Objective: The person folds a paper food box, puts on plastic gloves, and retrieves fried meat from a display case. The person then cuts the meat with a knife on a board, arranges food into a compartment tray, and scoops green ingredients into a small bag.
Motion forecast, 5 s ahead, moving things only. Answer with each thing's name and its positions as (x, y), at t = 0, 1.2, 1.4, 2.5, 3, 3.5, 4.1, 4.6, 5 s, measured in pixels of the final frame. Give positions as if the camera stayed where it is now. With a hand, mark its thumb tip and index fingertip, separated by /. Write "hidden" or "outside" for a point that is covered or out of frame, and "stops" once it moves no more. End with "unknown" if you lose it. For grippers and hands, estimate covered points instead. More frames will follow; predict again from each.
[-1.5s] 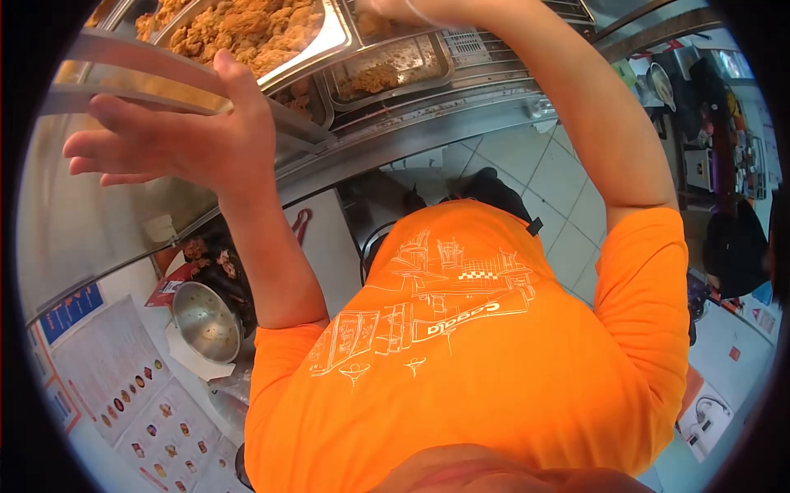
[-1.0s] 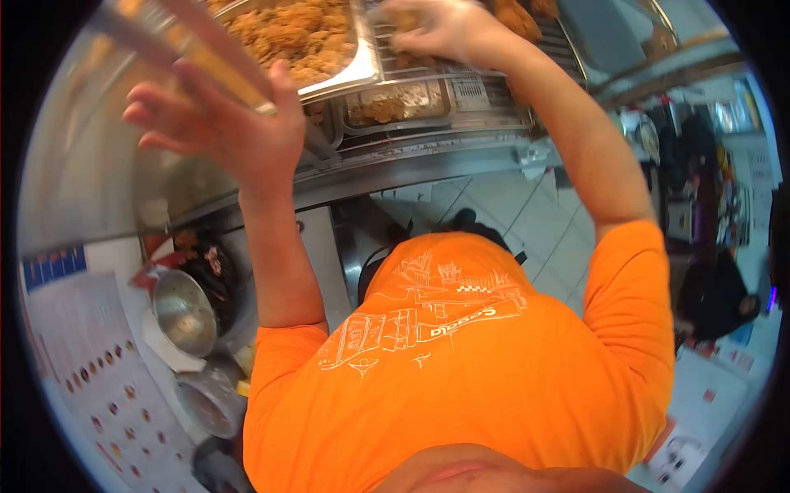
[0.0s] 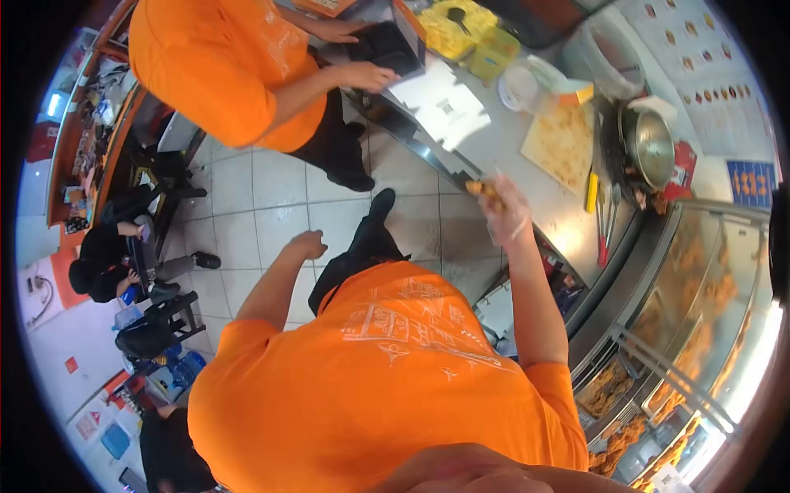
handful of fried chicken bites: (484, 191) (497, 134) (509, 149) (508, 119) (514, 109) (538, 143) (496, 126) (364, 37) (361, 54)
black compartment tray: (385, 49) (385, 54) (386, 50) (398, 52) (374, 47) (364, 49) (379, 53) stops
left hand: (325, 248)/(318, 234) (383, 55)/(384, 47) (386, 46)/(383, 43) (376, 46)/(376, 43) (368, 39)/(369, 42) (369, 50)/(373, 43) (386, 61)/(389, 48) (320, 203)/(321, 197) (291, 300)/(291, 305)
right hand: (500, 185)/(494, 178) (497, 125)/(503, 124) (515, 142)/(519, 143) (519, 119)/(506, 109) (532, 112)/(517, 95) (555, 143)/(540, 123) (515, 117)/(495, 105) (372, 27)/(372, 29) (350, 50)/(359, 47)

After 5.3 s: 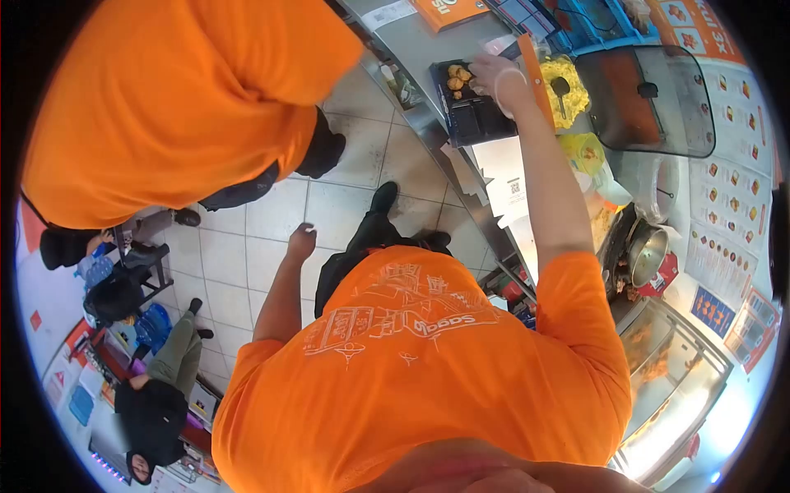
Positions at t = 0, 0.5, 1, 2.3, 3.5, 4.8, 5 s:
white wrapped rice portion: hidden hidden hidden hidden hidden outside (457, 430)
left hand: (313, 235)/(312, 228) (347, 181)/(351, 172) (472, 423)/(472, 417) outside outside (447, 481)/(450, 479) (455, 435)/(460, 421)
right hand: (474, 76)/(467, 62) (517, 277)/(507, 267) (485, 446)/(497, 426) outside (483, 454)/(484, 452) outside/(452, 487) (463, 434)/(474, 423)

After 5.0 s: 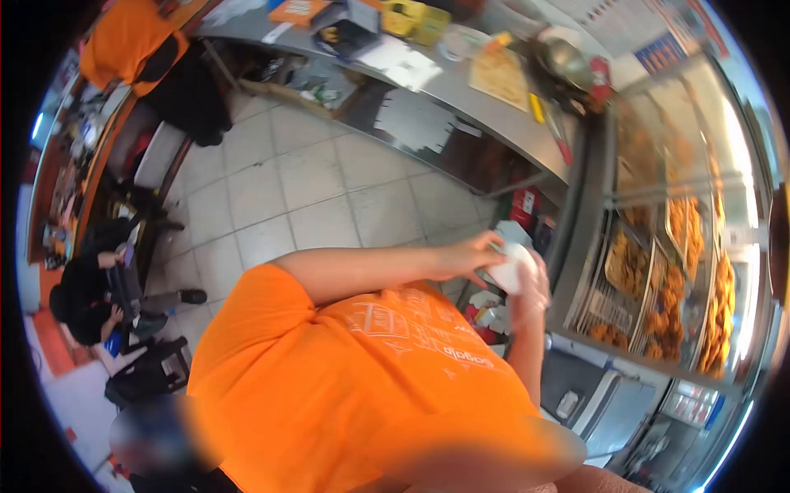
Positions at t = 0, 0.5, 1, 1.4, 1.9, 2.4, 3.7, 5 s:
white wrapped rice portion: (511, 267) (361, 72) (340, 28) (338, 30) (332, 24) stops
breaded fried cutlet: hidden hidden hidden hidden hidden hidden (719, 252) (495, 85)
left hand: (503, 258)/(503, 250) (314, 102)/(318, 104) (342, 56)/(338, 64) (345, 63)/(334, 65) (330, 53)/(334, 61) (385, 110)/(387, 116) (500, 96)/(500, 103) (501, 78)/(495, 74)
right hand: (521, 267)/(526, 251) (361, 66)/(368, 63) (341, 25)/(349, 20) (348, 25)/(348, 22) (395, 60)/(392, 63) (687, 293)/(696, 297) (705, 240)/(708, 249) (538, 91)/(543, 83)

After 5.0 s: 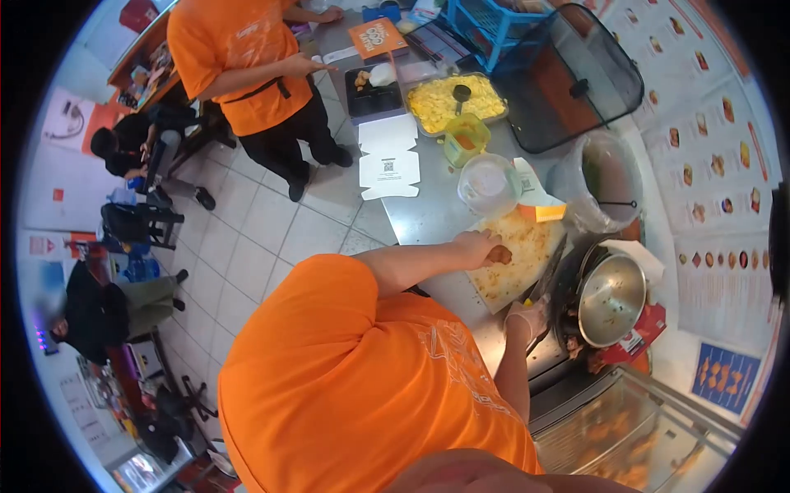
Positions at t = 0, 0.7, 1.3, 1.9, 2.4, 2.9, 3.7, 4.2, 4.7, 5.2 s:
breaded fried cutlet: (497, 255) (497, 255) (499, 253) (501, 274) (499, 270) (499, 271) (498, 270) (502, 270) stops
yellow-handled knife: (533, 296) (548, 296) (496, 334) (511, 313) (514, 304) (508, 308) (498, 310) (494, 303) (524, 314) (509, 273)
left hand: (489, 260)/(492, 249) (378, 96)/(374, 87) (477, 259)/(499, 248) (499, 270)/(517, 257) (495, 269)/(515, 257) (487, 272)/(503, 256) (478, 271)/(492, 251) (478, 268)/(493, 247) (335, 278)/(331, 279) (287, 282)/(287, 279)
right hand: (524, 304)/(549, 297) (538, 300)/(547, 300) (492, 340)/(484, 352) (512, 324)/(502, 337) (515, 315)/(504, 332) (507, 317)/(497, 334) (498, 316)/(488, 332) (494, 310)/(485, 327) (505, 323)/(519, 327) (484, 266)/(502, 251)

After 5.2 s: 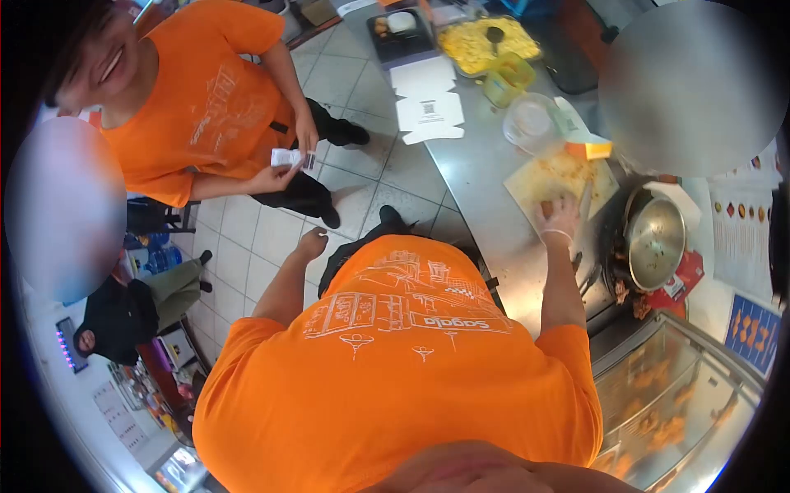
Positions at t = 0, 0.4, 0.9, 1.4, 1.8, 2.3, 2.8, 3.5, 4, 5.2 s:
breaded fried cutlet: (554, 207) (564, 203) (484, 135) (415, 46) hidden hidden hidden hidden (414, 42) (414, 42)
black measuring scoop: (495, 36) (495, 36) (495, 36) (495, 36) (495, 36) (495, 36) (495, 36) (495, 36) (497, 38) (508, 51)
left hand: (325, 242)/(325, 238) (305, 248)/(303, 245) (329, 213)/(329, 214) (311, 213)/(311, 213) (283, 156)/(283, 157) (305, 107)/(307, 110) (304, 178)/(305, 181) (383, 55)/(385, 52) (329, 88)/(336, 81) (310, 208)/(312, 209)
right hand: (536, 207)/(552, 192) (551, 193)/(563, 196) (493, 114)/(484, 118) (408, 49)/(408, 45) (402, 40)/(403, 29) (408, 37)/(413, 29) (403, 33)/(403, 28) (398, 36)/(394, 29) (487, 57)/(494, 63) (484, 46)/(500, 51)

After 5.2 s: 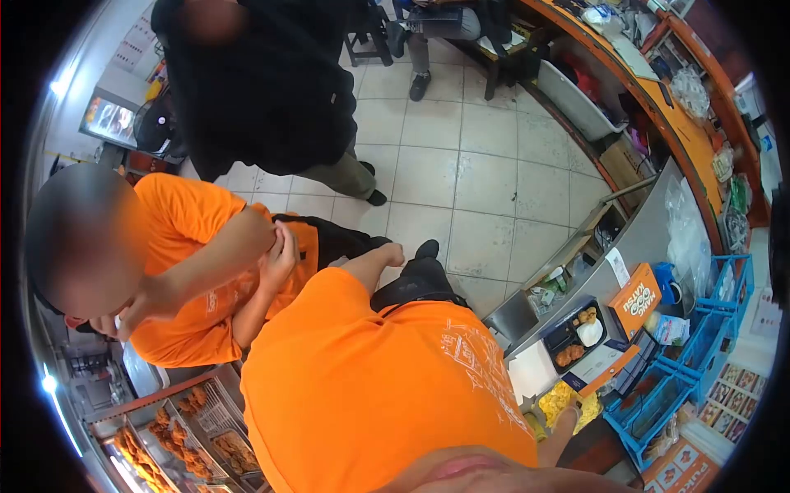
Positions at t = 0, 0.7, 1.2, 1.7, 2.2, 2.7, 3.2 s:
black measuring scoop: (575, 401) (581, 410) (581, 428) (598, 433) (587, 373) (567, 331) (566, 334)
portion of scrambled egg: hidden hidden (584, 430) (602, 439) (589, 381) (559, 333) (560, 332)
left hand: (398, 258)/(398, 256) (429, 249)/(428, 246) (415, 259)/(412, 257) (453, 255)/(462, 250) (431, 251)/(427, 251) (368, 295)/(374, 290) (436, 309)/(447, 297)
right hand: (573, 394)/(571, 402) (590, 406)/(573, 415) (592, 431)/(581, 428) (611, 445)/(594, 440) (602, 386)/(577, 392) (559, 341)/(579, 344) (563, 345)/(578, 344)

